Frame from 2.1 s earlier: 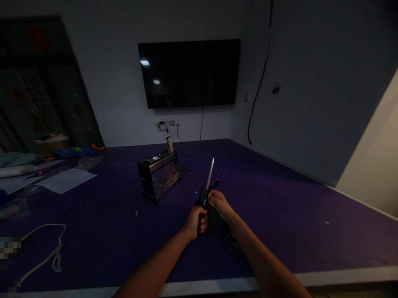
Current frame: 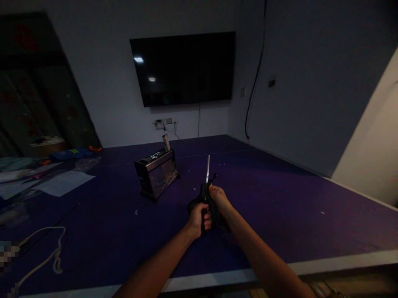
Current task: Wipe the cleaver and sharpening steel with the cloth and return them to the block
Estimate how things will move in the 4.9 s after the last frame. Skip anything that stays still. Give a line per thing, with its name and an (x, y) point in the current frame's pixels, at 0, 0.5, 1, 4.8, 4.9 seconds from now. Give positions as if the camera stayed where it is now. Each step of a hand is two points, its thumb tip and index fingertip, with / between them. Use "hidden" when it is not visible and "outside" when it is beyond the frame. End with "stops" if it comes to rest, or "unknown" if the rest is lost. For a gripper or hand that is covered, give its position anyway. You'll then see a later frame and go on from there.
black-handled sharpening steel: (207, 184) (215, 185) (220, 191) (216, 196) (215, 195)
yellow and grey cloth: (211, 207) (216, 203) (221, 200) hidden hidden
left hand: (207, 205)/(208, 210) (214, 209)/(213, 213) (218, 213)/(216, 216) (209, 216)/(208, 220) (209, 216)/(209, 219)

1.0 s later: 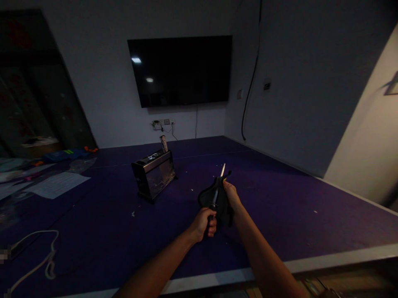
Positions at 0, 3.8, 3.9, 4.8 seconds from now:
black-handled sharpening steel: (217, 192) (213, 196) (212, 196) (205, 186)
yellow and grey cloth: (218, 201) hidden hidden (209, 204)
left hand: (215, 213)/(213, 216) (206, 217)/(206, 221) (206, 216)/(206, 220) (202, 212)/(201, 213)

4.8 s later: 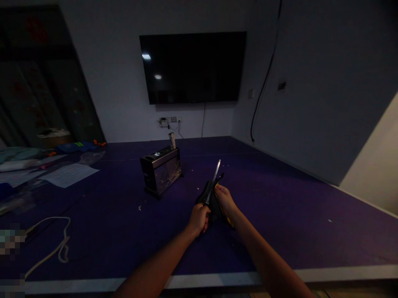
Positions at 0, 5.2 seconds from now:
black-handled sharpening steel: (212, 185) (131, 142)
yellow and grey cloth: (216, 204) (227, 195)
left hand: (208, 211)/(208, 212) (119, 139)/(121, 139)
right hand: (212, 186)/(211, 189) (235, 184)/(235, 184)

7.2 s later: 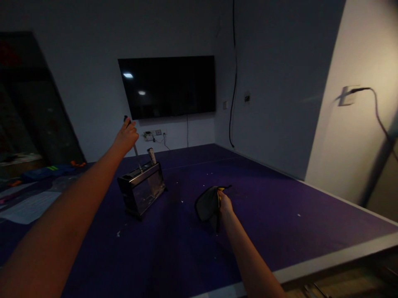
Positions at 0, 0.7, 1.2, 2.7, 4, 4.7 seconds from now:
steel cleaver with pale handle: (152, 156) (152, 156) (152, 156) (152, 156) (173, 146) (211, 144)
black-handled sharpening steel: (135, 147) (137, 152) (138, 155) (139, 159) (150, 149) (196, 138)
yellow and grey cloth: (210, 204) (212, 202) (214, 200) (263, 223) (250, 214) (250, 214)
black and metal knife block: (143, 189) (143, 189) (143, 189) (144, 186) (154, 179) (194, 166)
left hand: (135, 137)/(138, 141) (142, 162)/(143, 167) (142, 166)/(146, 171) (132, 174)/(116, 176) (130, 169)/(127, 161) (128, 162)/(133, 155)

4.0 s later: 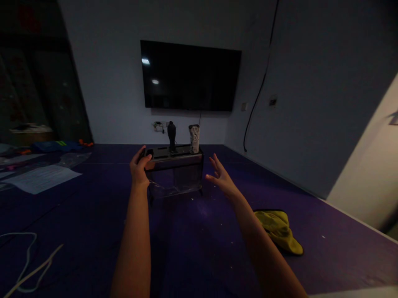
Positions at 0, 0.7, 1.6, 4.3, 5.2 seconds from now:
steel cleaver with pale handle: (195, 140) (233, 144) (262, 157) stops
black-handled sharpening steel: (172, 138) (219, 134) (256, 151) stops
black and metal knife block: (175, 171) (213, 164) (253, 178) stops
left hand: (149, 156)/(145, 147) (152, 149)/(154, 142) (139, 148)/(158, 151) (204, 165)/(205, 192) (210, 165)/(208, 194)
right hand: (206, 177)/(214, 156) (222, 164)/(244, 153) (249, 173)/(280, 175) (194, 178)/(178, 170) (206, 164)/(191, 178)

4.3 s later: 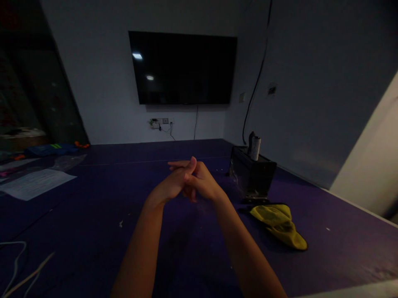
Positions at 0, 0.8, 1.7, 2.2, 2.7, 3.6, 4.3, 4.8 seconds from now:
left hand: (195, 161)/(197, 190) (203, 160)/(201, 192) (204, 161)/(213, 183) (207, 167)/(201, 196) (211, 165)/(208, 196) (159, 152)/(159, 159) (132, 143)/(148, 150) (165, 157)/(166, 162)
right hand: (183, 176)/(168, 168) (197, 160)/(182, 177) (209, 148)/(180, 171) (207, 148)/(183, 180) (211, 147)/(189, 178) (243, 143)/(235, 155) (258, 158)/(292, 159) (244, 165)/(282, 162)

